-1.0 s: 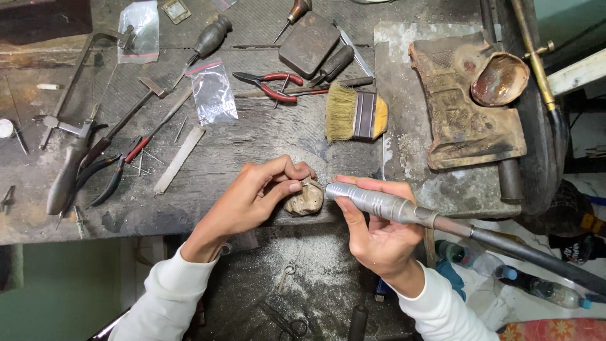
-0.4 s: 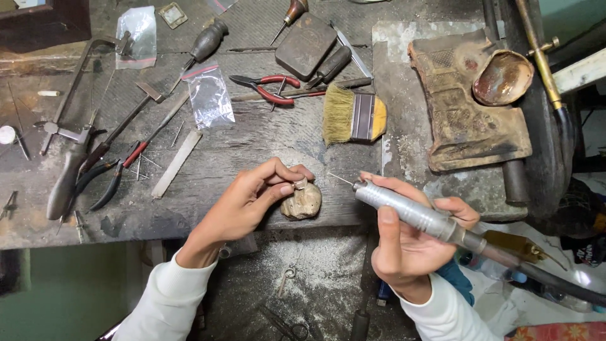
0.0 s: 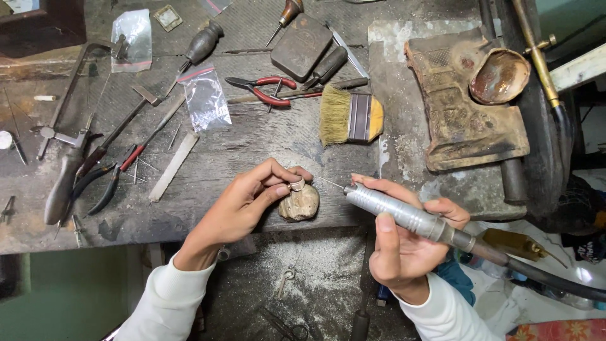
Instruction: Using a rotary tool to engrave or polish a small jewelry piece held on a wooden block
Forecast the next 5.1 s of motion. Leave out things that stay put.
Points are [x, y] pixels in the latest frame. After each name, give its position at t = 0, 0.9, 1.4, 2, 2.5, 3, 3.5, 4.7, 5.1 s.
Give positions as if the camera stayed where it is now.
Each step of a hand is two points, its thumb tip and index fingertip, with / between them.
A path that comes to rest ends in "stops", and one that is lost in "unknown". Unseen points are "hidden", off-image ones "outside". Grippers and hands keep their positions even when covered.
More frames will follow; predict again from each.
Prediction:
silver rotary tool handpiece: [401, 213] [384, 212] [376, 216] [367, 217] [370, 212] [369, 207] [373, 212] [373, 219] [373, 217]
left hand: [287, 187]/[295, 186] [291, 190]/[303, 173] [292, 190]/[298, 181] [292, 191]/[284, 194] [293, 192]/[284, 195] [292, 190]/[279, 194] [293, 192]/[284, 196] stops
right hand: [385, 216]/[424, 215] [370, 218]/[405, 209] [354, 215]/[387, 211] [331, 213]/[357, 205] [338, 211]/[360, 198] [336, 207]/[357, 192] [340, 209]/[363, 198] [331, 213]/[358, 206] [333, 211]/[353, 201]

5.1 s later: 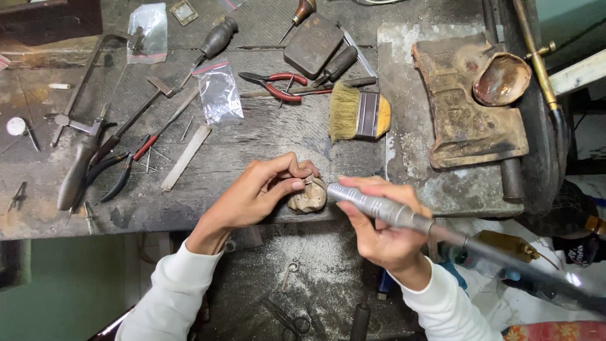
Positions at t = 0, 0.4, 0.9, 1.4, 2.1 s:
silver rotary tool handpiece: [381, 208] [381, 209] [387, 210] [400, 210] [398, 210]
small silver ring: [309, 179] [309, 178] [308, 177] [303, 170] [295, 168]
left hand: [302, 183]/[294, 185] [305, 184]/[298, 188] [302, 182]/[304, 179] [297, 177]/[306, 163] [285, 164]/[290, 163]
right hand: [342, 202]/[362, 192] [342, 203]/[364, 193] [348, 202]/[382, 201] [378, 205]/[419, 209] [374, 206]/[415, 205]

